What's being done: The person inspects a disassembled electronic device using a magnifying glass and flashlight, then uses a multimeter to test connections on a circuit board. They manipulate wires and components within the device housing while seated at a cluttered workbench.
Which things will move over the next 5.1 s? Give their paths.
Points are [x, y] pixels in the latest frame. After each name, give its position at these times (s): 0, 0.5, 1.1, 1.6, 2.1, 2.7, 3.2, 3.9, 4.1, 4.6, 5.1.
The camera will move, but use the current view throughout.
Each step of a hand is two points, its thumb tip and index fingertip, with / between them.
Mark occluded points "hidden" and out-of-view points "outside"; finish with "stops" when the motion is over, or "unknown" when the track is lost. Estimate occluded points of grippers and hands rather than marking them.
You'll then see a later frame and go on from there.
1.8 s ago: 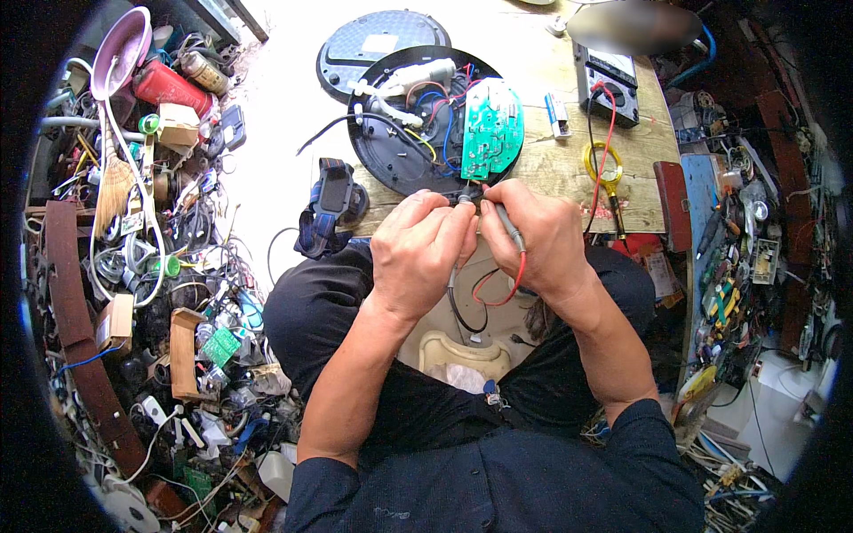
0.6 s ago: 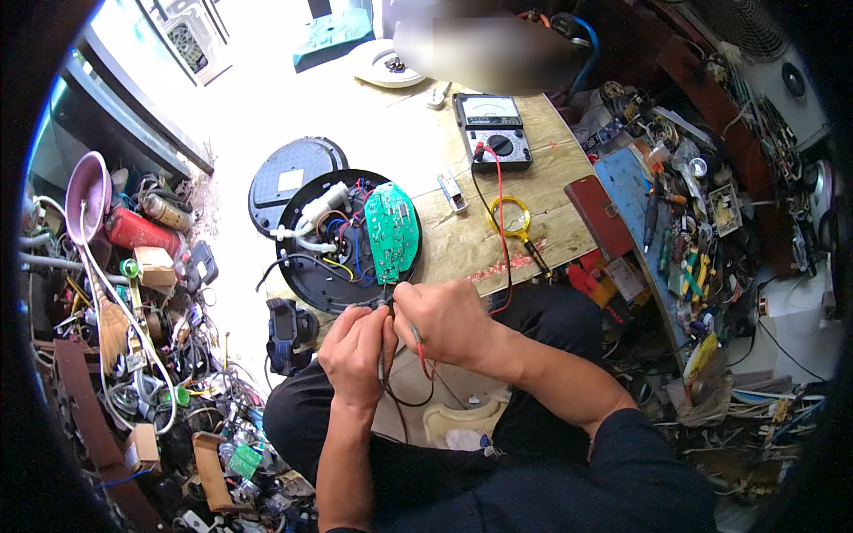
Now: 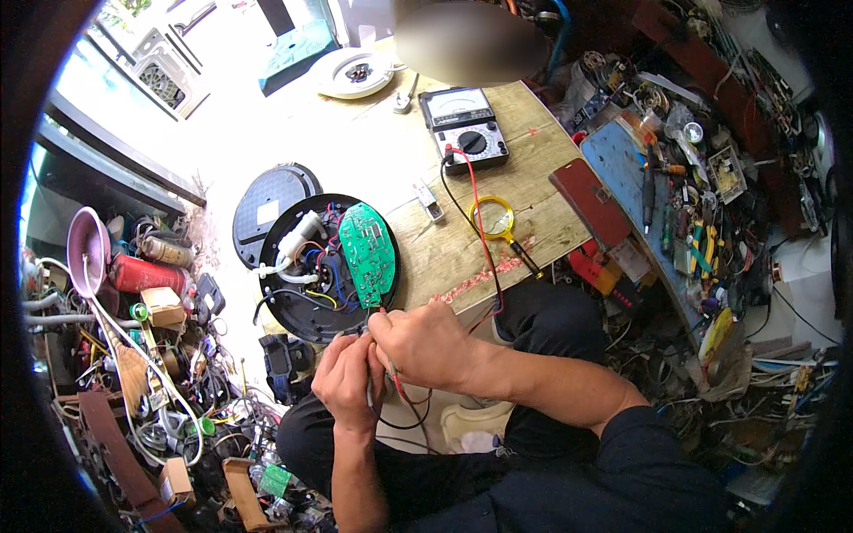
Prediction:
red multimeter probe: [388, 360] [385, 358] [383, 351] [382, 346] stops
left hand: [372, 345]/[368, 334] [372, 347]/[367, 339] [371, 348]/[367, 342] [371, 351]/[366, 345] stops

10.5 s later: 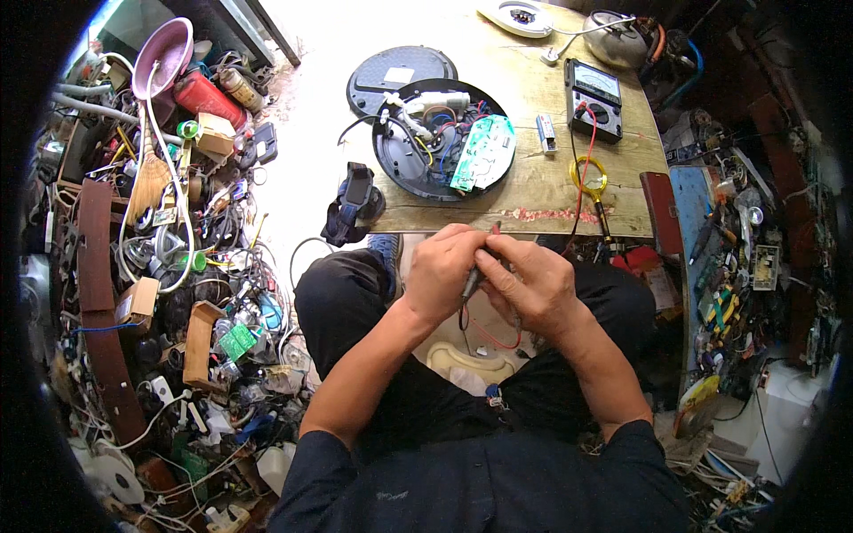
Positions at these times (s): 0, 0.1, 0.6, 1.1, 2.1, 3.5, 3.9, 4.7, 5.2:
green and tan circuit board: [485, 152] [485, 152] [485, 152] [485, 152] [488, 148] [492, 144] [490, 137] [486, 121] [481, 114]
red multimeter probe: [480, 266] [488, 271] [571, 230] [555, 205] [528, 184] [540, 174] [540, 155] [528, 128] [538, 119]
black multimeter probe: [469, 280] [477, 288] [551, 252] [552, 186] [519, 170] [531, 162] [532, 144] [519, 117] [527, 106]
left hand: [485, 258]/[487, 240] [492, 261]/[498, 243] [523, 224]/[524, 203] [447, 195]/[440, 180] [467, 182]/[452, 180] [472, 175]/[461, 167] [467, 160]/[458, 150] [456, 131]/[449, 123] [456, 122]/[445, 117]
right hand: [494, 276]/[482, 254] [503, 278]/[491, 259] [555, 248]/[561, 240] [524, 187]/[532, 173] [508, 175]/[509, 154] [505, 166]/[516, 151] [501, 150]/[512, 138] [488, 122]/[499, 120] [493, 109]/[499, 102]

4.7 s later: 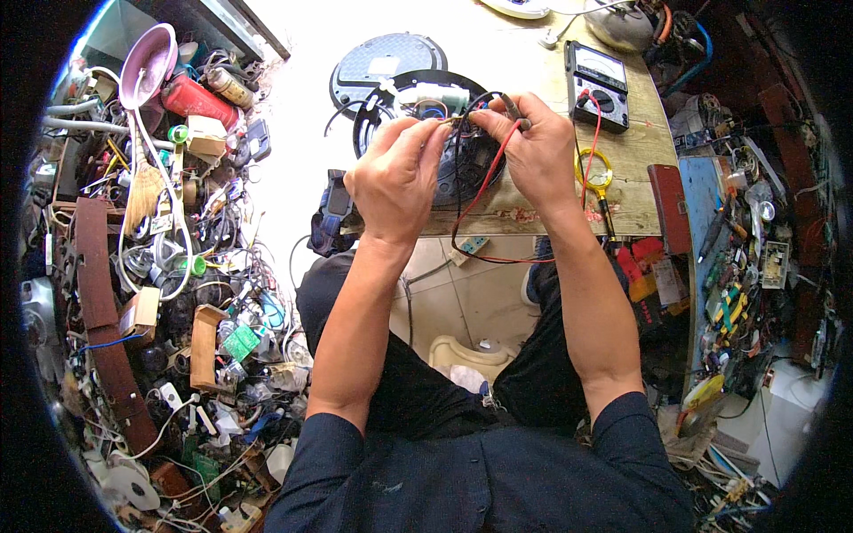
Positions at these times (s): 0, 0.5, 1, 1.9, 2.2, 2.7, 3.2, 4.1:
green and tan circuit board: [477, 115] [471, 107] [459, 107] stops
red multimeter probe: [522, 124] [536, 114] [533, 192] [556, 176] [551, 184] stops
black multimeter probe: [513, 111] [522, 99] [527, 189] [542, 181] [539, 181] stops
left hand: [442, 129]/[434, 120] [442, 119]/[429, 113] [421, 121]/[407, 124] [413, 128]/[412, 132] [414, 131]/[412, 136] stops
right hand: [480, 116]/[492, 113] [484, 102]/[491, 92] [528, 183]/[521, 175] [547, 162]/[535, 144] [452, 157]/[450, 141] [425, 146]/[422, 125] [427, 149]/[424, 130] [453, 139]/[455, 104]

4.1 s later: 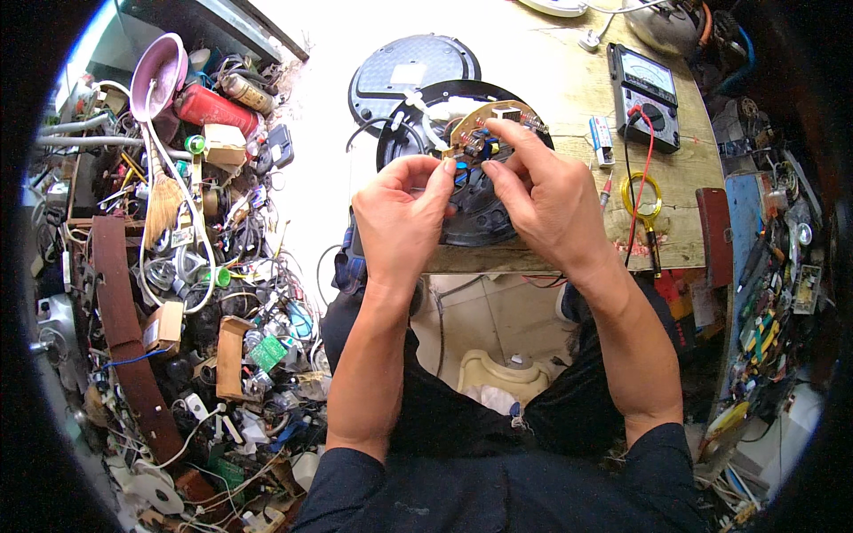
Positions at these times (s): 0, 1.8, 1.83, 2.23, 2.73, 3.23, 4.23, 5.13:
green and tan circuit board: [496, 129] [495, 130] [495, 130] [491, 124] [478, 117] [453, 120] [452, 119] [473, 135]
left hand: [449, 161]/[445, 165] [449, 151]/[440, 148] [453, 151]/[444, 148] [442, 140]/[436, 139] [433, 140]/[425, 134] [404, 149]/[397, 148] [404, 161]/[397, 162] [423, 173]/[418, 170]
right hand: [492, 169]/[494, 127] [570, 400]/[571, 398] [571, 403]/[572, 401] [561, 420]/[563, 416] [550, 415]/[552, 411] [555, 385]/[557, 380] [559, 347]/[566, 347] [564, 342]/[564, 344]

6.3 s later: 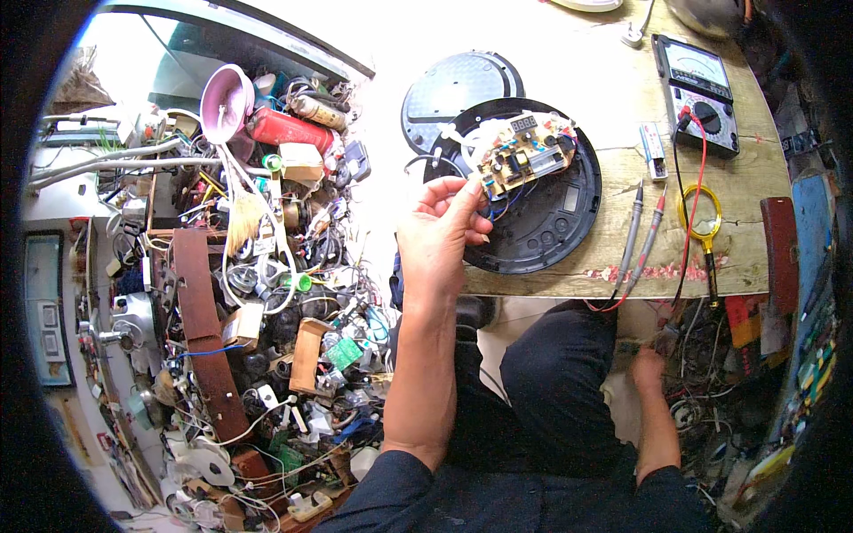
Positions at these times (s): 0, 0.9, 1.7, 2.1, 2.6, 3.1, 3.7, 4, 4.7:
left hand: [472, 182]/[467, 184] [476, 188]/[475, 186] [473, 190]/[458, 186] [475, 185]/[460, 182] [478, 187]/[464, 183] [466, 190]/[458, 187] [467, 189]/[462, 186] [477, 190]/[468, 179] [495, 178]/[491, 174]
right hand: [639, 358]/[643, 354] [640, 360]/[645, 352] [641, 362]/[644, 355] [641, 363]/[647, 351] [638, 364]/[644, 351] [635, 365]/[642, 360] [637, 368]/[644, 360] [642, 373]/[652, 360] [659, 344]/[669, 327]

